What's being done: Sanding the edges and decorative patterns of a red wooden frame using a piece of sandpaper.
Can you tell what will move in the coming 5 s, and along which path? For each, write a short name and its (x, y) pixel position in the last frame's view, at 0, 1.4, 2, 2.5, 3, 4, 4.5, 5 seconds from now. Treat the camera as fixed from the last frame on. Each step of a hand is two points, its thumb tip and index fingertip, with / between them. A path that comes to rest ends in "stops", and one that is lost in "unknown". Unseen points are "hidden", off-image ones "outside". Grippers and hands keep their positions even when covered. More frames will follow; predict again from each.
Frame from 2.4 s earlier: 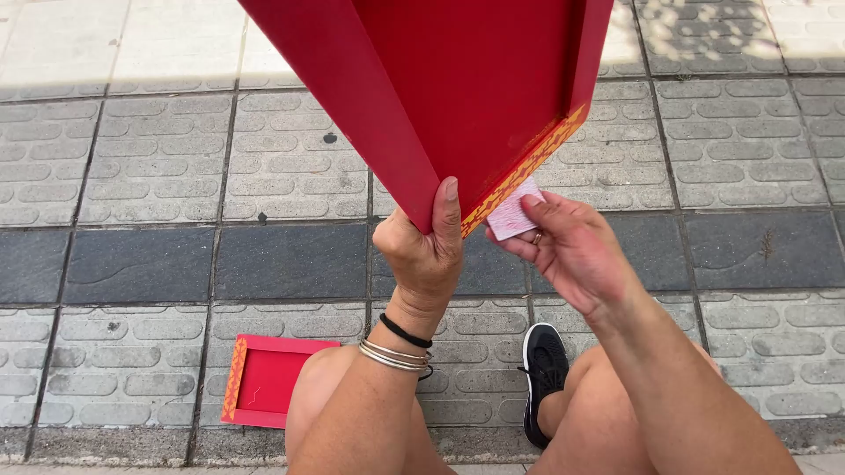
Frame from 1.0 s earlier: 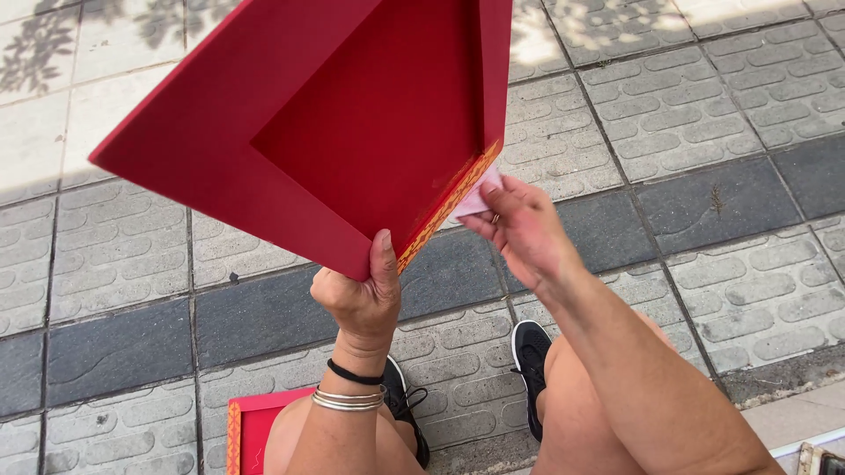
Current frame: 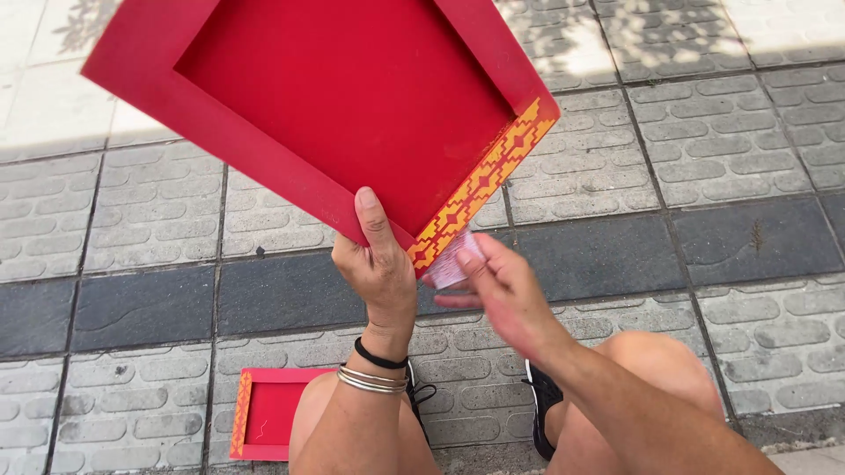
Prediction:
red wooden frame with yellow pattern: (346, 86) (371, 122) (363, 120) (360, 122) (363, 125) (375, 113) (380, 107) (376, 102)
folded piece of sandpaper: (453, 261) (511, 245) (513, 246) (514, 243) (557, 238) (486, 265) (482, 280) (468, 293)
left hand: (366, 205)/(384, 197) (353, 211)/(388, 235) (355, 214)/(389, 234) (349, 213)/(385, 234) (349, 213)/(384, 239) (395, 209)/(404, 222) (397, 212)/(400, 219) (401, 216)/(390, 199)
right hand: (466, 250)/(441, 239) (502, 235)/(496, 213) (503, 237)/(496, 228) (504, 242)/(496, 235) (539, 236)/(557, 242) (475, 276)/(476, 238) (464, 280)/(468, 259) (441, 289)/(450, 282)

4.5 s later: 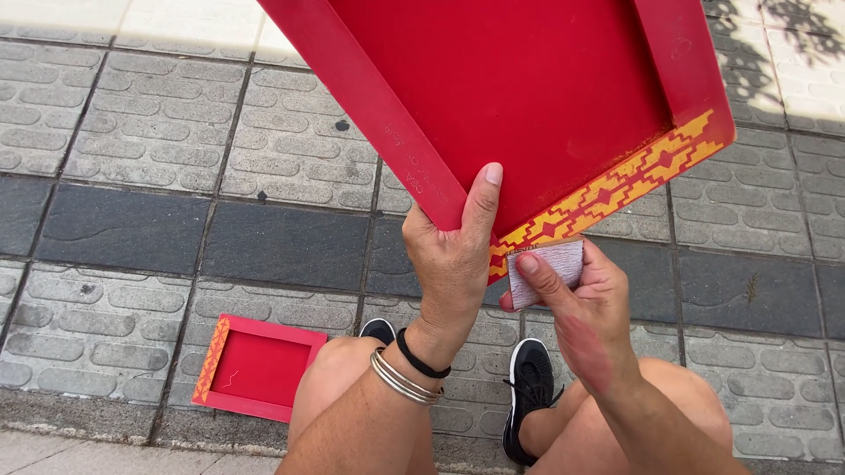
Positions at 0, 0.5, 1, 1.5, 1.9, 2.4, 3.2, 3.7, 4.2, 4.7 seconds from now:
red wooden frame with yellow pattern: (502, 66) (490, 61) (513, 68) (515, 69) (498, 73) (482, 75) (475, 70) (488, 69) (495, 74) (469, 70)
folded piece of sandpaper: (545, 272) (527, 282) (574, 263) (523, 296) (527, 284) (649, 232) (661, 225) (528, 282) (504, 294) (566, 253)
left hand: (490, 182)/(484, 192) (487, 188)/(468, 169) (495, 191)/(476, 171) (494, 187)/(489, 201) (483, 190)/(468, 171) (472, 198)/(459, 181) (461, 199)/(446, 184) (469, 192)/(466, 191) (478, 193)/(461, 177) (470, 187)/(456, 169)
right hand: (529, 268)/(531, 247) (500, 273)/(507, 267) (555, 244)/(561, 241) (503, 293)/(503, 281) (502, 274)/(507, 270) (640, 206)/(638, 209) (656, 200)/(649, 205) (512, 277)/(508, 266) (480, 283)/(485, 281) (546, 233)/(552, 232)

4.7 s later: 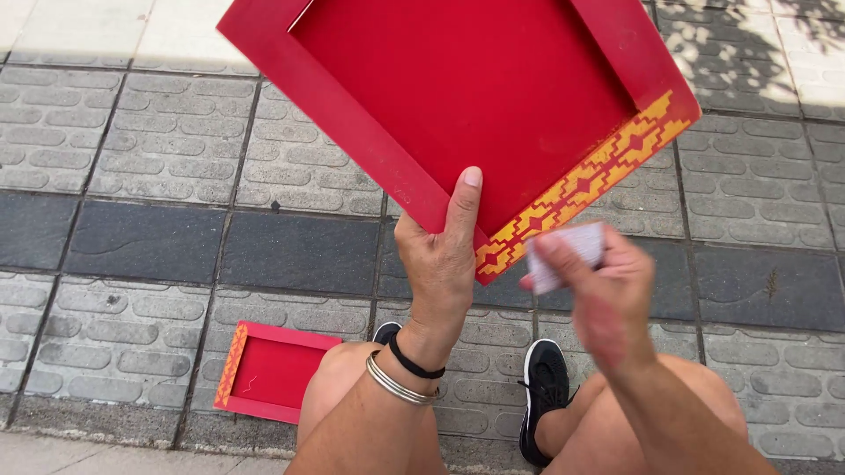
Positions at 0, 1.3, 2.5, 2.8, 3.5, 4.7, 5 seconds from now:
red wooden frame with yellow pattern: (462, 79) (476, 80) (516, 65) (580, 77) (702, 102) (784, 140) (758, 126)
folded piece of sandpaper: (565, 256) (512, 286) (641, 226) (647, 218) (655, 220) (602, 267) (604, 256)
left hand: (466, 193)/(454, 175) (474, 193)/(458, 178) (503, 213)/(487, 205) (525, 227)/(513, 226) (555, 236)/(549, 226) (567, 248)/(558, 225) (568, 243)/(556, 221)
right hand: (544, 236)/(551, 235) (482, 274)/(493, 273) (630, 196)/(628, 206) (637, 189)/(639, 199) (642, 193)/(649, 202) (592, 218)/(595, 217) (586, 218)/(591, 221)

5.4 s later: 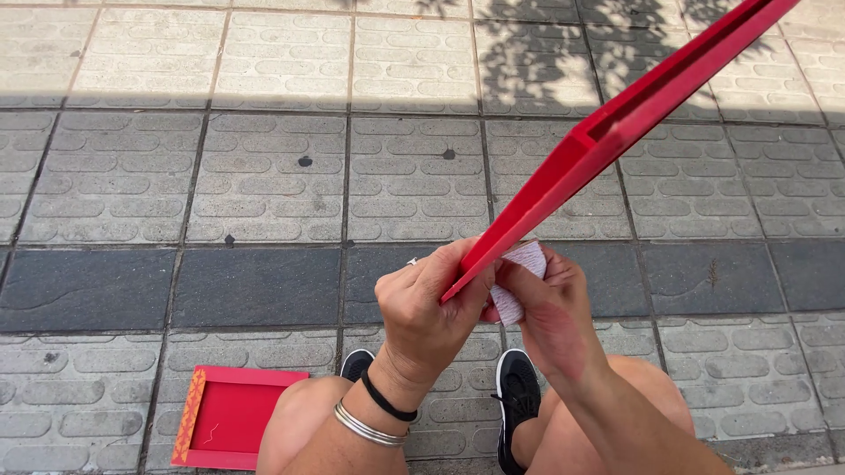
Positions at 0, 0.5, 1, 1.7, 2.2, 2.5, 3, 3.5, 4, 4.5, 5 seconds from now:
red wooden frame with yellow pattern: (614, 129) (599, 137) (583, 127) (514, 118) (405, 118) (406, 123) (396, 126) (397, 137) (387, 121) (383, 119) (405, 119)
folded piece of sandpaper: (518, 280) (525, 266) (514, 279) (556, 242) (583, 239) (582, 229) (551, 217) (486, 256) (511, 234) (476, 261) (461, 276)
left hand: (498, 256)/(488, 246) (501, 254)/(489, 244) (492, 252)/(483, 251) (466, 250)/(456, 248) (415, 237)/(401, 220) (417, 232)/(416, 259) (395, 229)/(402, 231) (376, 231)/(404, 225) (380, 233)/(411, 244) (376, 230)/(410, 238) (391, 229)/(417, 228)
right hand: (485, 258)/(494, 262) (500, 244)/(507, 252) (481, 257)/(490, 263) (538, 215)/(543, 222) (589, 214)/(593, 216) (570, 223)/(639, 193) (523, 249)/(536, 210) (483, 293)/(464, 273) (510, 260)/(493, 240) (477, 288)/(456, 275) (455, 313)/(440, 294)

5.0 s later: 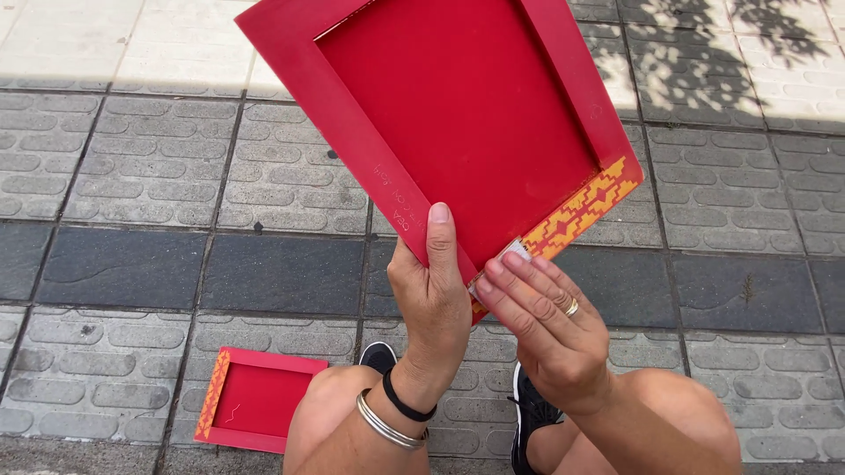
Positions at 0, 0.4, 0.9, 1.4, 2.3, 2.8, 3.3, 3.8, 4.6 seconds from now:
red wooden frame with yellow pattern: (456, 112) (437, 108) (443, 108) (437, 110) (432, 108) (446, 108) (442, 109) (442, 113) (484, 120)
folded piece of sandpaper: (502, 270) (520, 262) (496, 275) (526, 253) (561, 226) (574, 229) (603, 207) (554, 243) (677, 209)
left hand: (436, 219)/(460, 221) (417, 214)/(448, 232) (421, 211)/(450, 221) (422, 212)/(450, 228) (415, 218)/(441, 236) (418, 227)/(441, 230) (418, 228)/(440, 236) (413, 228)/(434, 233) (425, 215)/(434, 224)
right hand: (494, 307)/(480, 286) (515, 289)/(498, 276) (480, 322)/(467, 304) (520, 281)/(501, 268) (555, 248)/(540, 240) (559, 263)/(546, 252) (591, 231)/(581, 220) (537, 283)/(526, 265) (664, 225)/(663, 187)

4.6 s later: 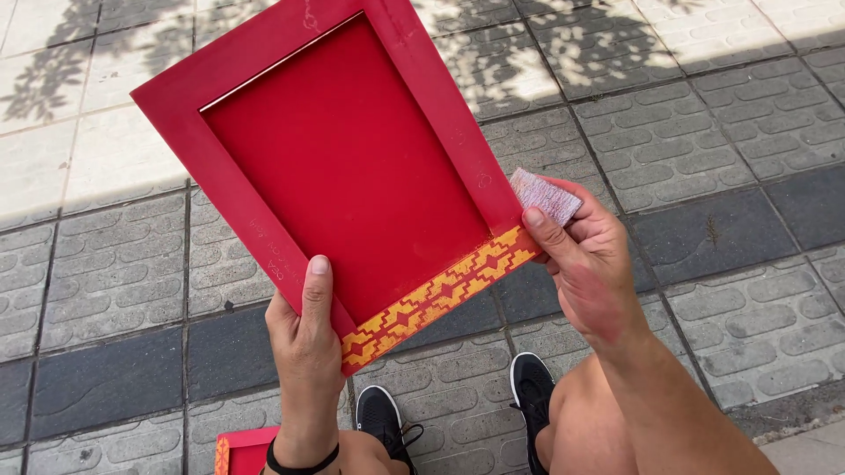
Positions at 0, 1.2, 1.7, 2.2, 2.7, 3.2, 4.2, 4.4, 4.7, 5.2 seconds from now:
red wooden frame with yellow pattern: (343, 169) (337, 170) (297, 167) (310, 173) (312, 180) (396, 213) (346, 185) (333, 171) stops
folded piece of sandpaper: (544, 201) (528, 193) (524, 208) (518, 201) (528, 190) (452, 299) (504, 217) (522, 191) (517, 200) (482, 234)
left hand: (313, 270)/(334, 273) (291, 265)/(322, 270) (274, 268)/(299, 263) (289, 272)/(315, 274) (282, 265)/(309, 258) (354, 264)/(373, 270) (355, 248)/(345, 252) (350, 248)/(330, 245) (352, 247)/(331, 244) (345, 248)/(327, 245)
right hand: (535, 218)/(529, 183) (541, 217)/(516, 191) (535, 231)/(515, 190) (525, 223)/(512, 179) (539, 203)/(521, 172) (435, 299)/(444, 279) (519, 195)/(498, 199) (541, 180)/(519, 179) (534, 189)/(514, 185) (493, 217)/(474, 215)

